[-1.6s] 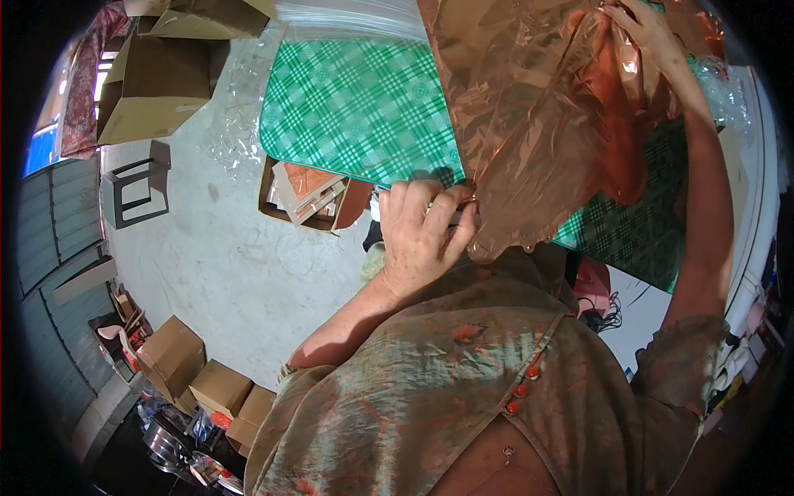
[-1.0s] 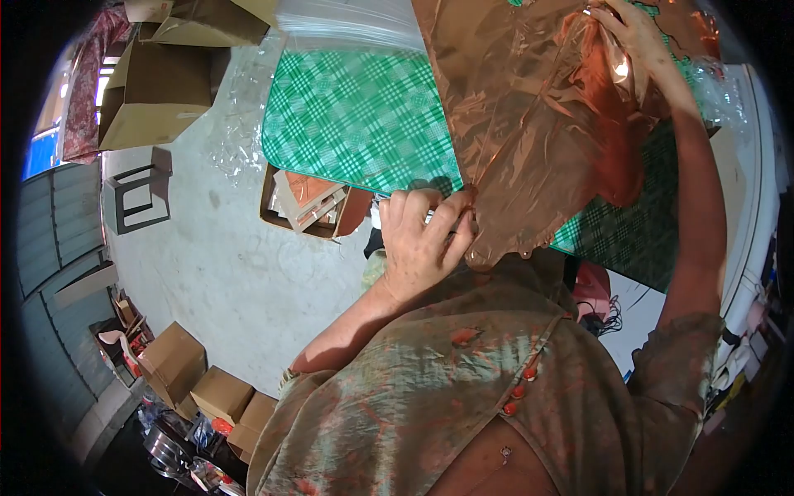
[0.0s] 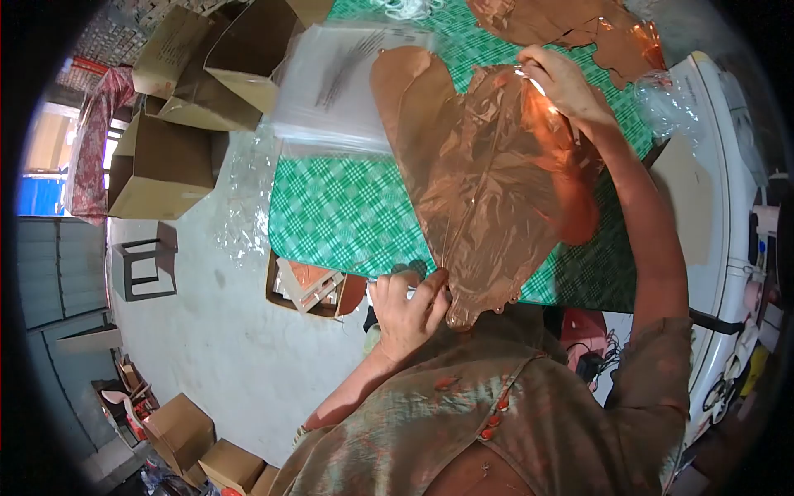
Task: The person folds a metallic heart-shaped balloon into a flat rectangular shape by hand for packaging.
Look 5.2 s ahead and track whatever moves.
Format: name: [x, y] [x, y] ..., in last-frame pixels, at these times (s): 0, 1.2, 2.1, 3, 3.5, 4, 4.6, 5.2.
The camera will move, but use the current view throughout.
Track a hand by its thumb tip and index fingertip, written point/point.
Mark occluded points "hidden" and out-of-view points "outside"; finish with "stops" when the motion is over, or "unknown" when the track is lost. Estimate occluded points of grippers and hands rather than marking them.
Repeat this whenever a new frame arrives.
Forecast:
copper heart-shaped foil balloon: [491, 177] [492, 183] [488, 184] [500, 170] stops
left hand: [441, 289]/[443, 272] [441, 287]/[440, 273] [437, 289]/[435, 275] [436, 288]/[433, 276] [431, 204]/[438, 182] [447, 140]/[453, 128] [445, 143]/[461, 122] [444, 143]/[461, 121]
right hand: [523, 64]/[522, 55] [506, 97]/[502, 63] [522, 295]/[521, 260] [517, 298]/[517, 265] [518, 299]/[516, 265] [516, 299]/[516, 265] [517, 297]/[517, 264] [536, 183]/[544, 145]

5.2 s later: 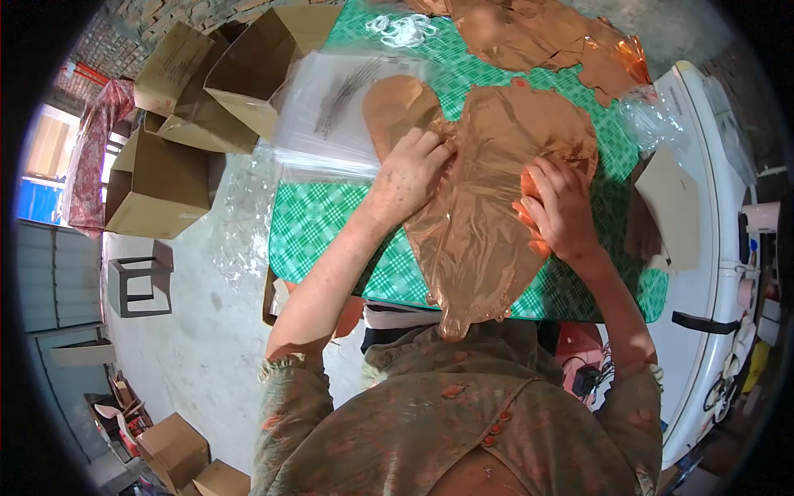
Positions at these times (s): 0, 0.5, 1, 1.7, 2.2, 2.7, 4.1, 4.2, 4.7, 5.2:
copper heart-shaped foil balloon: [491, 190] [489, 186] [488, 187] [482, 186] [477, 189] [486, 191] [510, 185] [510, 185] [510, 187] [505, 198]
left hand: [438, 168]/[454, 147] [436, 168]/[454, 142] [446, 170]/[454, 152] [445, 171]/[453, 154] [380, 163]/[365, 143] [414, 186]/[409, 182] [464, 169]/[459, 130] stops
right hand: [526, 204]/[533, 167] [520, 203]/[524, 165] [518, 203]/[523, 160] [469, 194]/[471, 143] [466, 192]/[470, 145] [464, 192]/[468, 145] [475, 179]/[471, 149] [473, 181]/[471, 150] [544, 145]/[551, 112] [489, 146]/[479, 112]

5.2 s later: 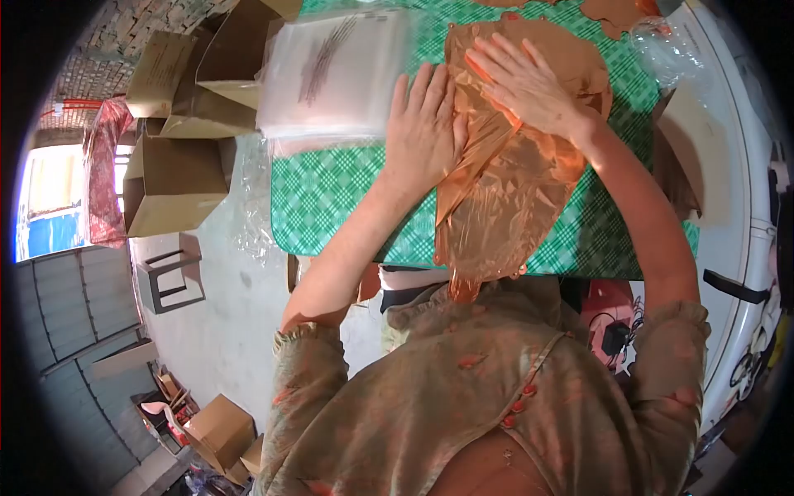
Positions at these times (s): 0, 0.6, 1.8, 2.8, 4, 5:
copper heart-shaped foil balloon: [511, 143] [514, 144] [521, 138] [494, 144] stops
left hand: [463, 116]/[449, 75] [469, 236]/[488, 175] [516, 119]/[512, 76] [491, 123]/[483, 94] [502, 122]/[497, 89] [506, 112]/[494, 91]
right hand: [487, 87]/[471, 52] [486, 87]/[471, 50] [577, 65]/[598, 68] [569, 92]/[568, 72] [557, 164]/[560, 118] [513, 132]/[526, 82]

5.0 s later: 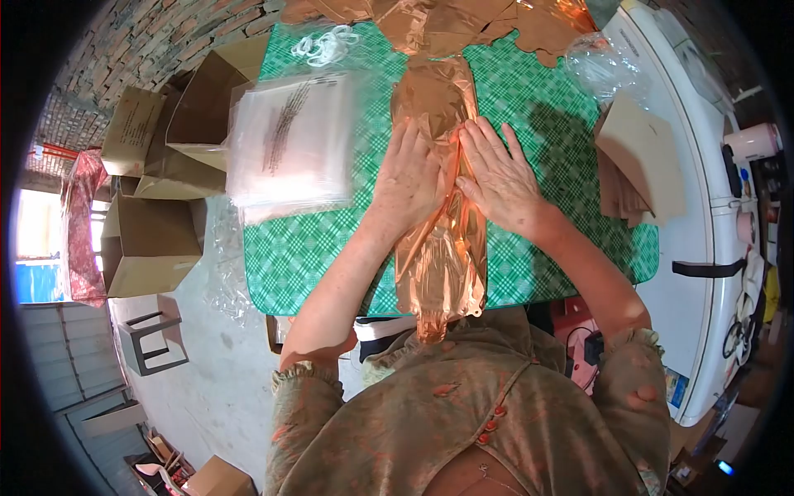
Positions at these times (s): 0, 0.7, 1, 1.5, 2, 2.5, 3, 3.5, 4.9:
left hand: [450, 163]/[437, 144] [430, 138]/[418, 93] [460, 171]/[452, 128] stops
right hand: [459, 180]/[466, 130] [460, 181]/[457, 138] [463, 180]/[460, 135] [468, 134]/[469, 96] [464, 109]/[463, 73] [481, 272]/[469, 224] [494, 261]/[486, 226] [487, 222]/[486, 218] [503, 217]/[503, 186]

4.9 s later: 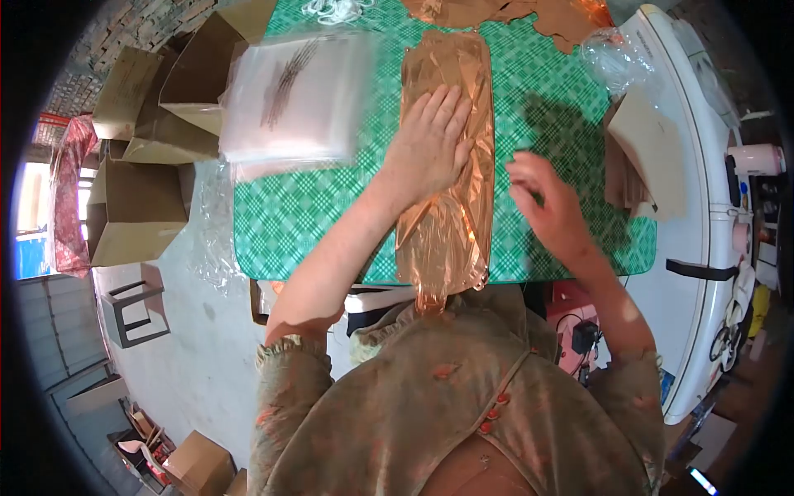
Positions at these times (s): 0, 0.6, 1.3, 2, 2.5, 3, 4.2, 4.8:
copper heart-shaped foil balloon: [447, 161] [445, 165] [446, 162] [448, 160] [447, 160] [446, 161] [473, 208] [487, 152]
left hand: [469, 142]/[464, 99] [468, 140]/[465, 98] [469, 138]/[463, 99] [467, 139]/[464, 97] [467, 140]/[467, 99] [467, 141]/[466, 99] [469, 187]/[491, 161] [443, 185]/[463, 169]
right hand: [512, 190]/[515, 159] [499, 212]/[487, 203] [488, 225]/[473, 198] [481, 244]/[470, 224] [488, 195]/[483, 165] [480, 213]/[465, 190] [497, 255]/[489, 240] [515, 182]/[505, 172]

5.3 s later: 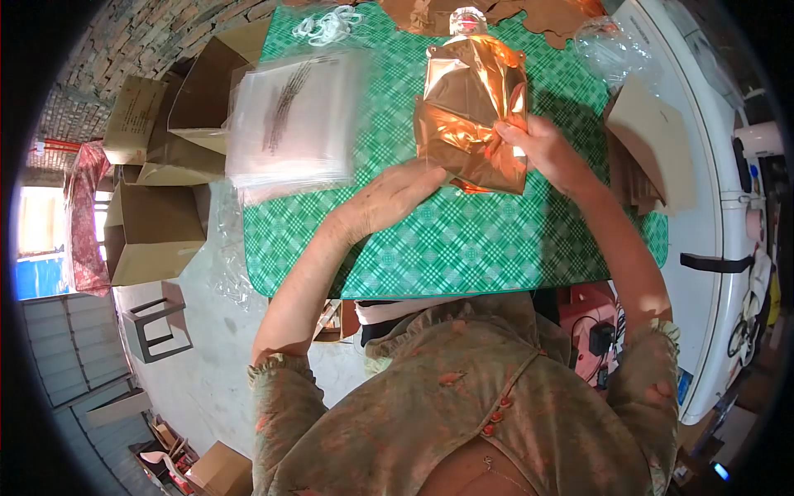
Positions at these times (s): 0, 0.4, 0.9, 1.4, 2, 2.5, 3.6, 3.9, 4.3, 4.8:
copper heart-shaped foil balloon: [473, 120] [491, 138] [471, 207] [473, 207] [471, 202] [477, 192] [465, 139] [460, 142] [455, 143] [447, 142]
left hand: [443, 173]/[442, 177] [444, 207]/[451, 194] [425, 215]/[465, 192] [436, 239]/[461, 213] [432, 235]/[461, 207] [439, 220]/[458, 193] [428, 177]/[394, 122] [409, 200]/[394, 155] [413, 200]/[408, 166] [420, 203]/[423, 187]
right hand: [497, 127]/[491, 134] [501, 215]/[502, 189] [507, 233]/[496, 215] [508, 222]/[497, 207] [504, 223]/[496, 208] [508, 190]/[504, 184] [500, 175]/[517, 148] [499, 176]/[514, 147] [499, 174]/[510, 144] [497, 170]/[504, 140]

